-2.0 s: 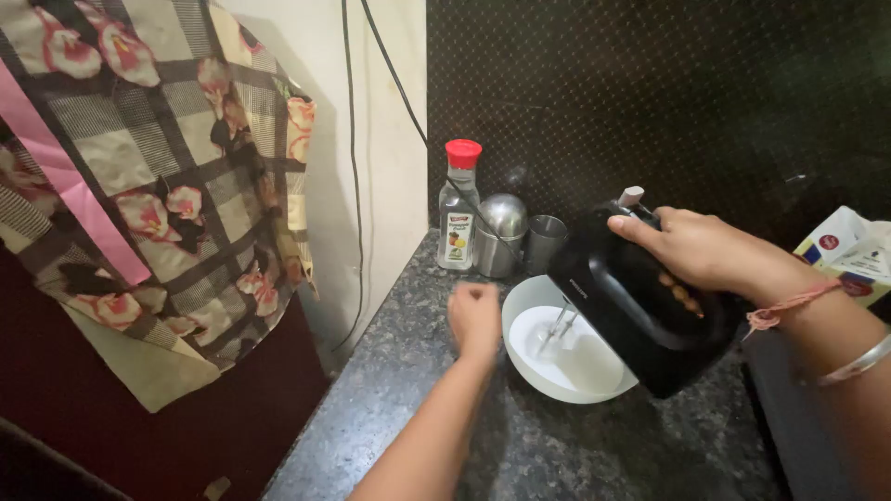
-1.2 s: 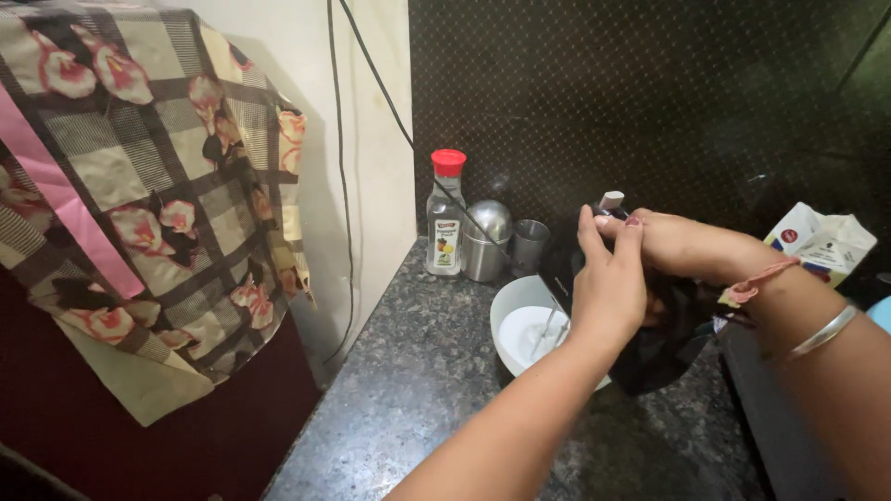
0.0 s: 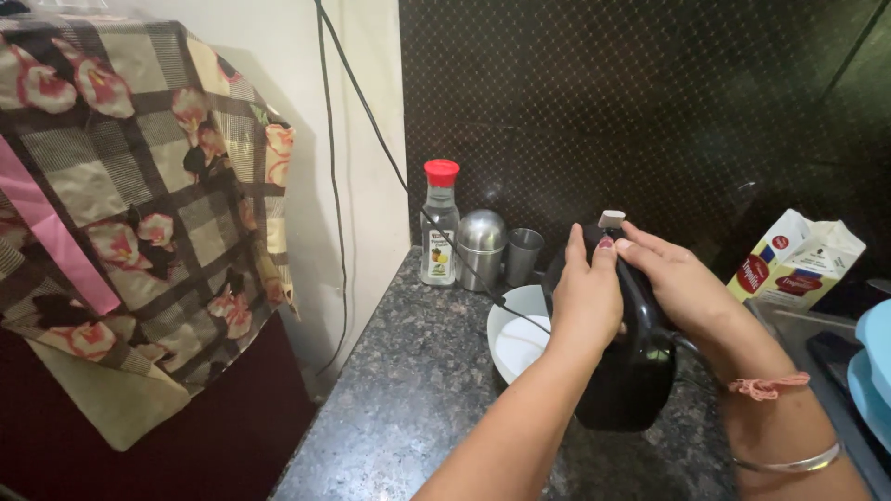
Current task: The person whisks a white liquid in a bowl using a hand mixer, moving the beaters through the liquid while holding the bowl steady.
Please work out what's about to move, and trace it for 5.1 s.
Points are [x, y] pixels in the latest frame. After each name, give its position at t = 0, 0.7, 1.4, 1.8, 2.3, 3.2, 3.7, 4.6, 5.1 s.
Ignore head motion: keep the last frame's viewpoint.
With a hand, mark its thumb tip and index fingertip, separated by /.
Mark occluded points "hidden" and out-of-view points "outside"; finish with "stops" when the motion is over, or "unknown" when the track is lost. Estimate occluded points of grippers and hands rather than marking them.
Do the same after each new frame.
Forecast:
black hand mixer: [629, 331] [626, 329] [662, 347] [693, 348] [710, 352] [695, 346] [692, 346] [678, 346] [668, 343]
black power cord: [408, 192] [408, 192] [408, 192] [408, 192] [408, 192] [408, 192] [408, 192] [408, 192] [429, 206]
left hand: [609, 240]/[574, 226] [607, 245]/[571, 228] [633, 267]/[583, 244] [669, 284]/[616, 262] [675, 290]/[658, 256] [666, 282]/[653, 250] [667, 276]/[652, 250] [651, 278]/[638, 253] [539, 278]/[527, 282]
right hand: [625, 246]/[616, 228] [621, 245]/[611, 230] [648, 262]/[626, 242] [670, 296]/[646, 248] [675, 312]/[674, 253] [660, 305]/[663, 246] [659, 300]/[668, 245] [644, 303]/[650, 249] [640, 301]/[645, 243]

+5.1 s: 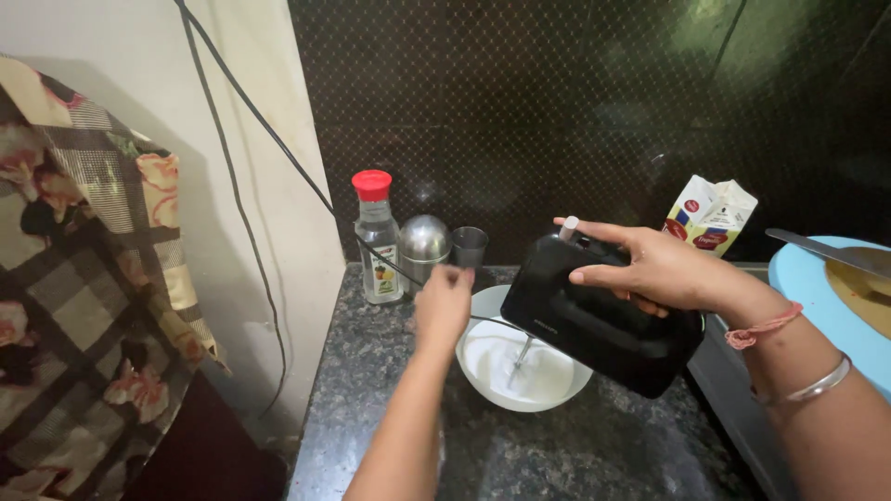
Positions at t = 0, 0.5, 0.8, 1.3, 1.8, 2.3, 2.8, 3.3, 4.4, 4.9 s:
black hand mixer: [599, 313] [599, 310] [598, 311] [604, 315] [602, 314] [589, 314] [578, 317] stops
black power cord: [341, 223] [340, 212] [335, 185] [327, 157] [322, 142] [318, 176] [281, 212] stops
left hand: [468, 270]/[458, 276] [463, 305]/[448, 288] [468, 303]/[451, 276] [485, 264]/[468, 241] [487, 263]/[464, 255] [465, 304]/[444, 286] [458, 306]/[443, 287] [458, 306]/[443, 286] [457, 308]/[440, 287] [456, 307]/[433, 288]
right hand: [569, 279]/[562, 221] [570, 275]/[565, 219] [569, 275]/[566, 219] [573, 279]/[568, 224] [572, 277]/[563, 222] [556, 274]/[552, 222] [550, 257]/[555, 224] [553, 254]/[561, 228] [562, 264]/[577, 236] [559, 265]/[570, 232]

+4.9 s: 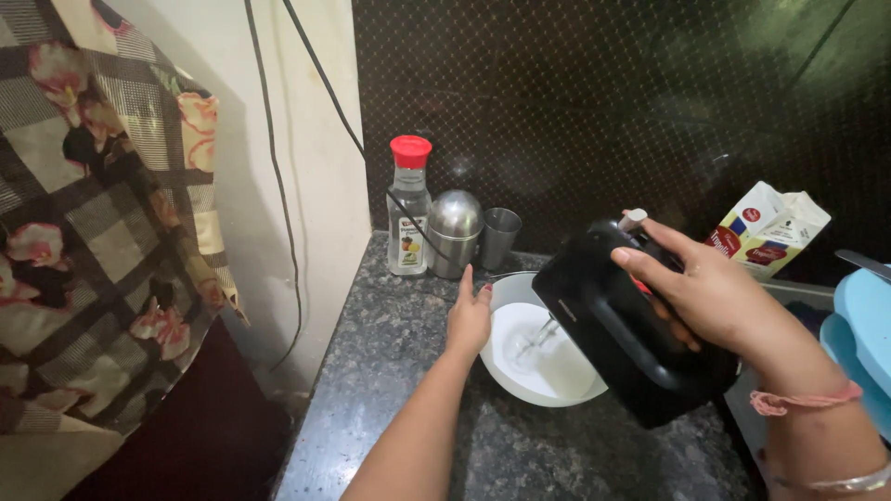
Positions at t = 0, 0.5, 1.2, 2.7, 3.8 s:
right hand: [618, 259]/[631, 226] [622, 247]/[642, 220] [621, 241]/[643, 211] [615, 238]/[637, 211] [625, 247]/[644, 219]

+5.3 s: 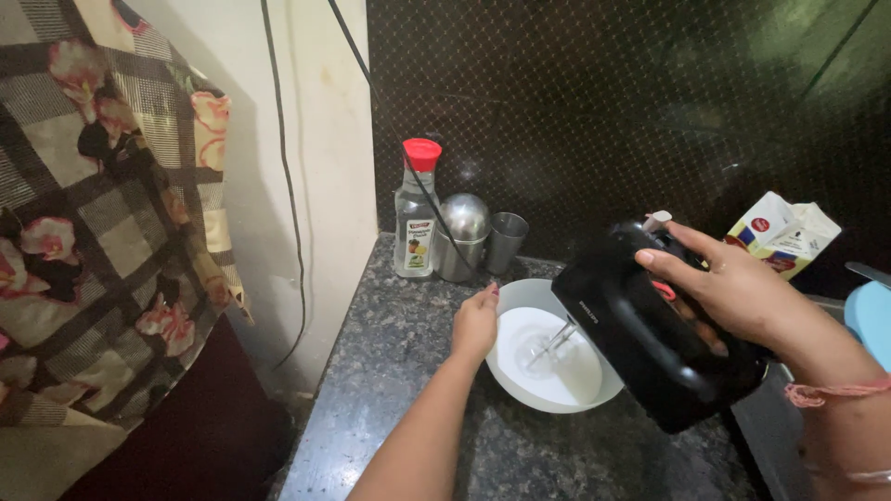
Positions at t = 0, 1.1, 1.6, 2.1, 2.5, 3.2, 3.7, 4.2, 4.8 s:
black hand mixer: [654, 323] [634, 315] [639, 319] [669, 334] [660, 331] [627, 316] [644, 323] [661, 330] [637, 316]
right hand: [638, 258]/[662, 231] [623, 251]/[641, 222] [627, 258]/[649, 226] [655, 268]/[672, 242] [644, 264]/[667, 239] [615, 253]/[631, 223] [628, 262]/[652, 228] [649, 265]/[662, 240] [622, 250]/[636, 227]

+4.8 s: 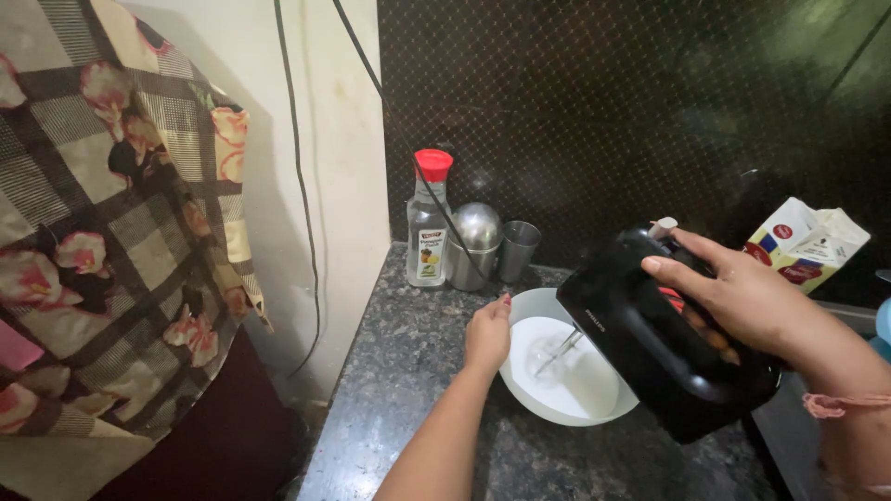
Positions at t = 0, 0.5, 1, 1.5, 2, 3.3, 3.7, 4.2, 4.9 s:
black hand mixer: [663, 333] [654, 331] [677, 347] [672, 343] [655, 332] [684, 346] [664, 331] [660, 336] [692, 352]
right hand: [647, 265]/[660, 240] [634, 268]/[655, 240] [659, 281]/[681, 253] [657, 277]/[671, 252] [636, 265]/[655, 244] [672, 279]/[681, 272] [647, 269]/[660, 245] [650, 272]/[666, 249] [676, 284]/[690, 264]

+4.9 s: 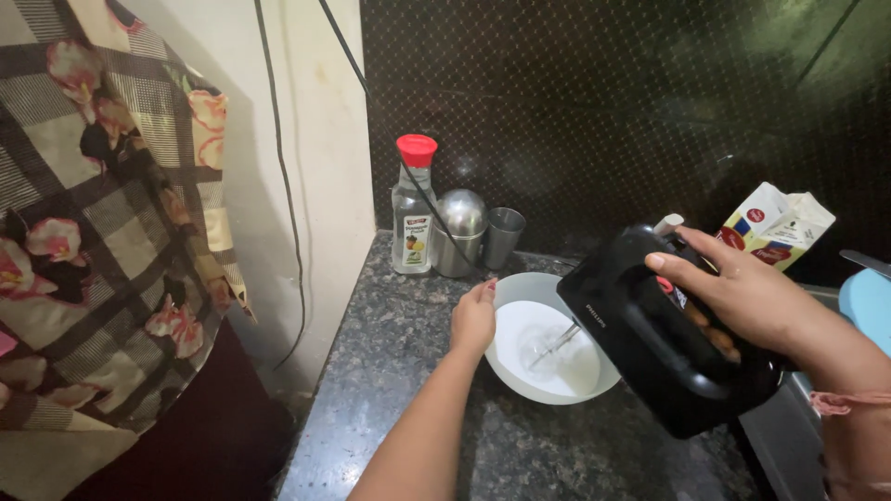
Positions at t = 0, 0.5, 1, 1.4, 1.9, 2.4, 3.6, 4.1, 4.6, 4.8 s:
black hand mixer: [664, 328] [639, 309] [630, 310] [652, 320] [668, 321] [652, 312] [648, 312] [669, 314] [642, 300] [638, 302]
right hand: [649, 262]/[663, 243] [625, 246]/[628, 236] [613, 246]/[628, 227] [636, 253]/[650, 236] [648, 255]/[655, 239] [632, 246]/[638, 225] [625, 248]/[635, 226] [656, 249]/[668, 227] [632, 235]/[636, 222] [623, 234]/[635, 217]

